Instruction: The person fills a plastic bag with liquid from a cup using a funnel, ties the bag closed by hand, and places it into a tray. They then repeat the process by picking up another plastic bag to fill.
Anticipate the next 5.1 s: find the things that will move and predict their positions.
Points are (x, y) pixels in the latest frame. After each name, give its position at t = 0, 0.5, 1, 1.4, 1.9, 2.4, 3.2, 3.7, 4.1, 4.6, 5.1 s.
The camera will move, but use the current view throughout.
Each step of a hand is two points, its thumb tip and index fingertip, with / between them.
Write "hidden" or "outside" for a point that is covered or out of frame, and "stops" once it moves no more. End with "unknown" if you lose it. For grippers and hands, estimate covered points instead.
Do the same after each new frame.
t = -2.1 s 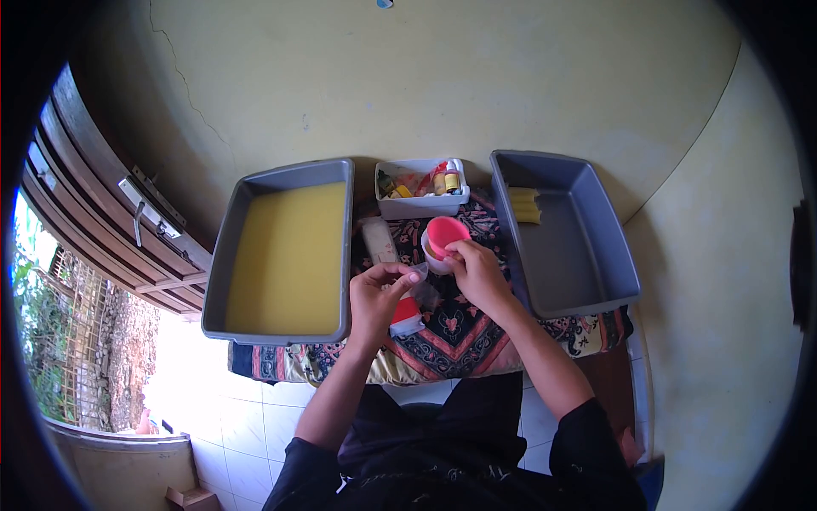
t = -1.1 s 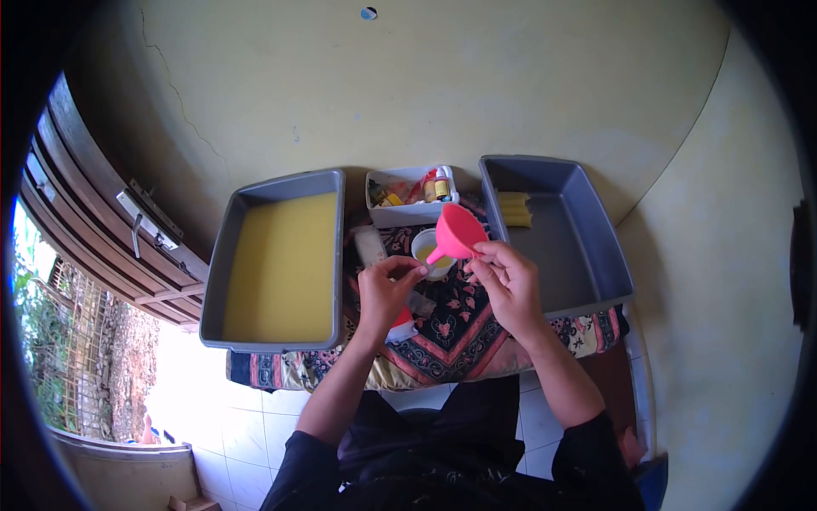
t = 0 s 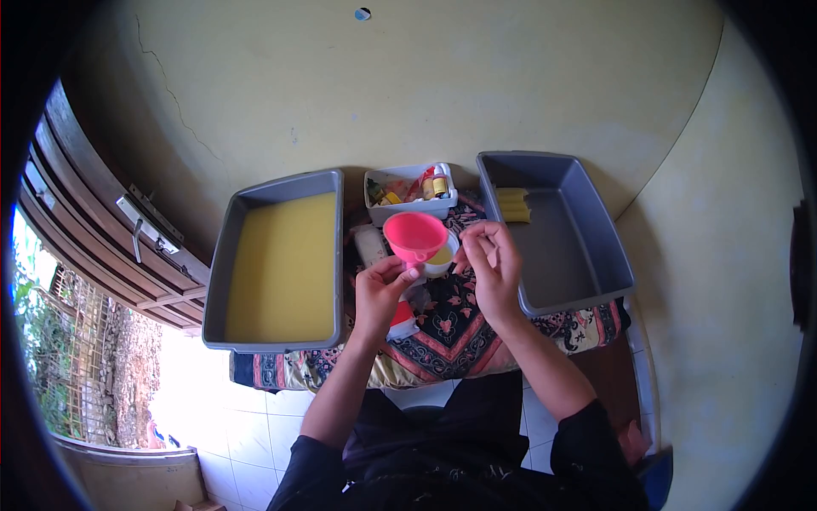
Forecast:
pink plastic funnel: (415, 238) (409, 253) (415, 270) (433, 267) (436, 261) (434, 258) (429, 247) (430, 247) (429, 248) (407, 234) (399, 225)
translucent plastic cup: (440, 257) (441, 249) (444, 227) (449, 215) (448, 209) (444, 205) (446, 186) (442, 192) (444, 189) (455, 207) (441, 256)
narrow clear plastic bag: (417, 294) (419, 295) (424, 304) (429, 305) (435, 306) (434, 310) (430, 307) (430, 307) (429, 307) (420, 300) (414, 295)
left hand: (418, 269)/(416, 257) (413, 282)/(411, 272) (418, 298)/(416, 287) (436, 296)/(433, 283) (440, 288)/(436, 272) (438, 284)/(436, 269) (433, 281)/(431, 267) (433, 279)/(431, 265) (432, 281)/(430, 266) (414, 267)/(415, 256) (408, 260)/(408, 248)
right hand: (470, 232)/(468, 239) (450, 249)/(450, 262) (465, 231)/(461, 245) (471, 223)/(473, 241) (475, 215)/(487, 238) (473, 210)/(487, 233) (472, 193)/(476, 218) (471, 200)/(480, 223) (470, 197)/(477, 221) (475, 211)/(476, 228) (454, 254)/(456, 266)

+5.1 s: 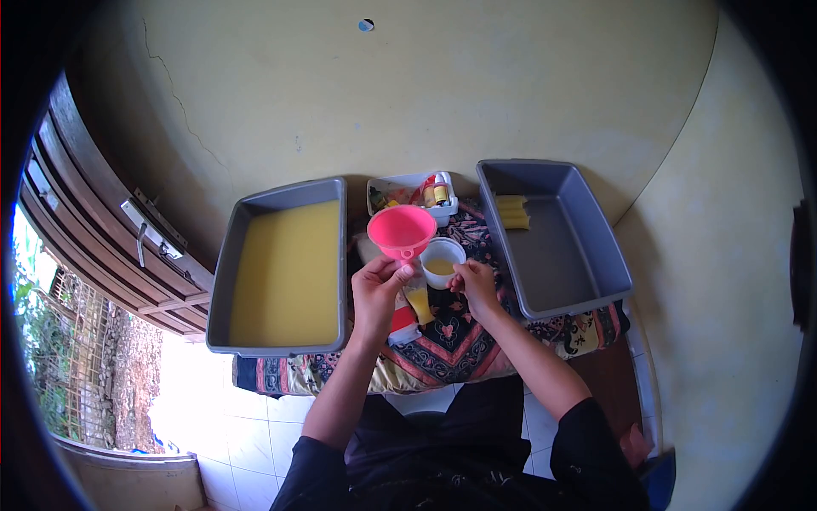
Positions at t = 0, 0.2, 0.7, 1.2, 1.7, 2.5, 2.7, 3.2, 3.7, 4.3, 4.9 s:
pink plastic funnel: (402, 231) (404, 229) (445, 234) (450, 249) (443, 262) stops
narrow clear plastic bag: (417, 299) (419, 295) (431, 297) (424, 294) (431, 292) (459, 301) (461, 307) (463, 311) (463, 309) (455, 293) (460, 292)
left hand: (411, 265)/(411, 253) (414, 263)/(413, 249) (432, 267)/(429, 255) (423, 261)/(422, 258) (415, 241)/(421, 234) (449, 285)/(462, 291) (451, 295)/(463, 303) (455, 300)/(467, 306) (455, 300)/(466, 307) (459, 271)/(456, 266) (461, 287)/(463, 278)
right hand: (455, 260)/(457, 272) (457, 262)/(469, 259) (450, 258)/(458, 239) (452, 266)/(460, 256) (431, 252)/(433, 252) (452, 251)/(455, 251) (453, 261)/(457, 262) (457, 266)/(460, 271) (460, 268)/(463, 271) (473, 266)/(473, 263) (473, 243)/(472, 241)

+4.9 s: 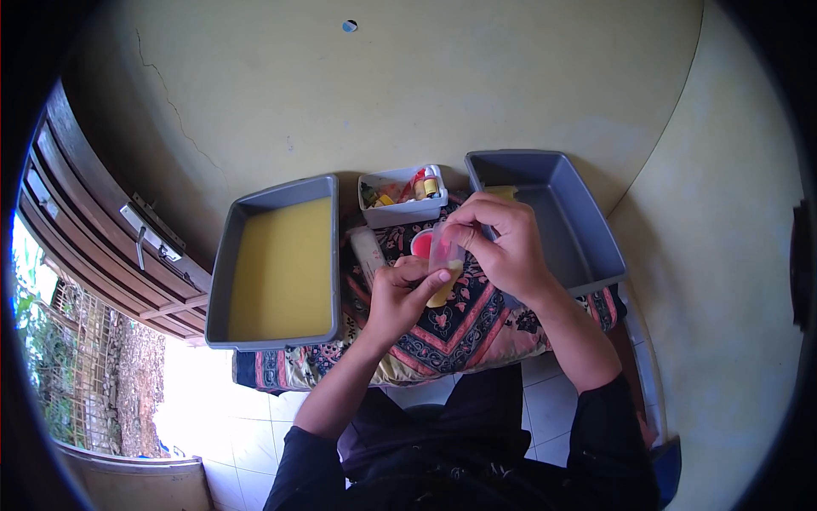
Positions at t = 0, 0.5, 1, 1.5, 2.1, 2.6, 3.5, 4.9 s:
narrow clear plastic bag: (444, 275) (439, 289) (437, 304) (424, 292) (421, 292) (409, 298) (415, 284) (397, 297)
left hand: (446, 271)/(448, 262) (413, 259)/(459, 269) (428, 285)/(441, 299) (429, 267)/(430, 287) (422, 256)/(423, 272) (420, 272)/(419, 283) (429, 278)/(430, 268) (416, 283)/(411, 277)
right hand: (452, 224)/(452, 223) (445, 240)/(448, 251) (443, 243)/(443, 251) (447, 217)/(445, 224) (434, 255)/(433, 249) (439, 248)/(440, 247) (426, 258)/(437, 263) (416, 272)/(419, 281)

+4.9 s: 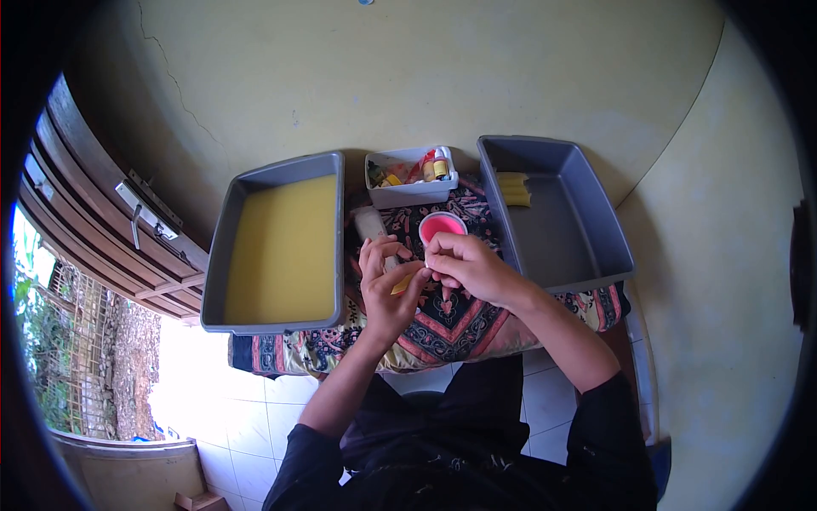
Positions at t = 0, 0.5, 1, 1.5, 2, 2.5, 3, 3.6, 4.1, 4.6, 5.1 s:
narrow clear plastic bag: (406, 284) (415, 281) (425, 296) (431, 270) (428, 260) (434, 275) (435, 266) (446, 289) (445, 288) (448, 288) (443, 277)
left hand: (426, 269)/(421, 262) (439, 278)/(432, 269) (443, 266)/(440, 264) (447, 265)/(441, 256) (450, 252)/(444, 244) (446, 255)/(442, 249) (451, 258)/(446, 255) (452, 260)/(452, 254) (444, 257)/(447, 249) (448, 264)/(448, 260) (443, 261)/(445, 255)
right hand: (428, 257)/(430, 267) (443, 281)/(453, 278) (453, 266)/(457, 264) (461, 265)/(452, 250) (452, 248)/(455, 236) (458, 254)/(456, 237) (457, 254)/(464, 250) (460, 257)/(464, 248) (466, 248)/(461, 241) (454, 253)/(455, 254) (460, 247)/(458, 254)

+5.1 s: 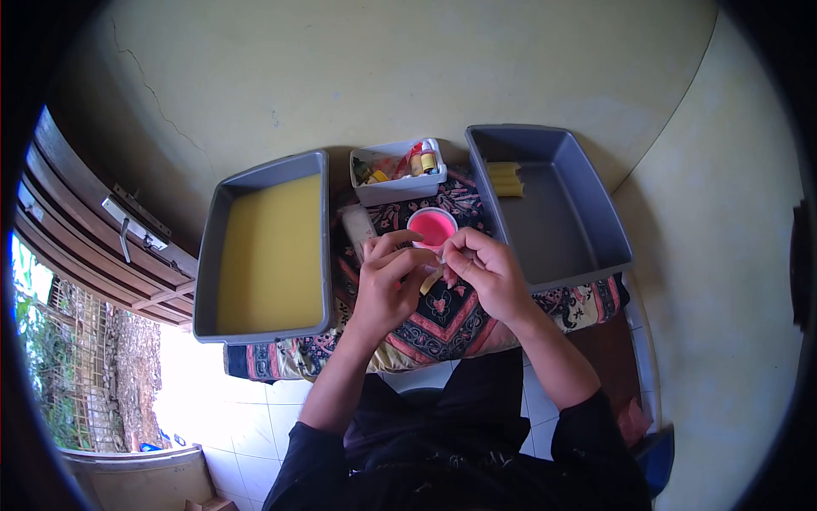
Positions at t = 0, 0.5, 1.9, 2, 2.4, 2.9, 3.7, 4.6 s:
narrow clear plastic bag: (430, 281) (433, 291) (451, 287) (462, 293) (450, 292) (440, 300) (431, 305) (438, 309)
left hand: (430, 264)/(431, 258) (436, 270)/(432, 256) (444, 281)/(441, 272) (442, 281)/(438, 272) (440, 287)/(431, 276) (436, 269)/(429, 275) (428, 276)/(431, 276) (445, 291)/(452, 289)
right hand: (447, 249)/(445, 256) (439, 264)/(435, 255) (462, 239)/(463, 253) (470, 234)/(469, 249) (443, 244)/(442, 257) (435, 244)/(439, 255) (431, 240)/(436, 251) (445, 241)/(446, 252)

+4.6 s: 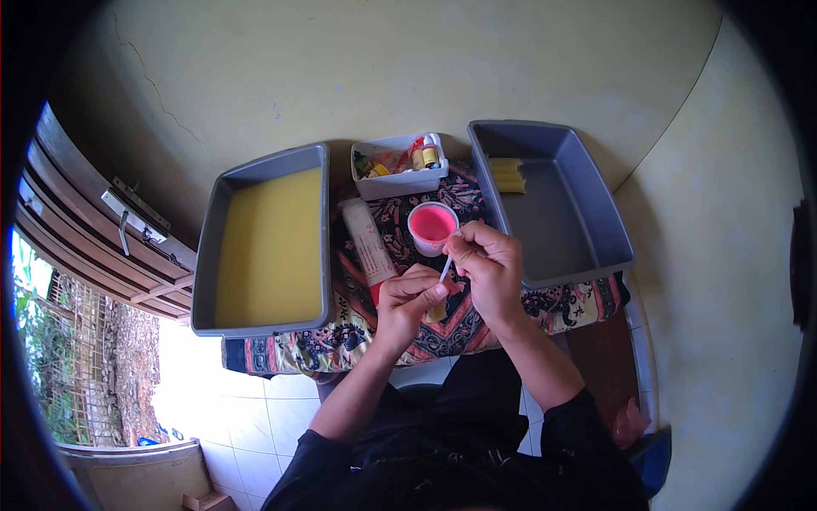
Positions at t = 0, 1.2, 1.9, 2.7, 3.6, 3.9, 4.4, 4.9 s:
narrow clear plastic bag: (438, 304) (424, 258) (492, 238) (523, 183) (508, 195) (509, 195) stops
left hand: (446, 286)/(453, 284) (391, 259)/(394, 241) (458, 236)/(453, 228) (504, 173)/(502, 167) (488, 179)/(485, 177) (489, 182)/(484, 177) (501, 175)/(499, 176) (505, 181)/(504, 174)
right hand: (447, 235)/(447, 246) (470, 251)/(461, 244) (539, 228)/(531, 230) (545, 177)/(542, 179) (523, 198)/(525, 187) (524, 196)/(527, 186) (543, 189)/(534, 182) (536, 181)/(538, 179)

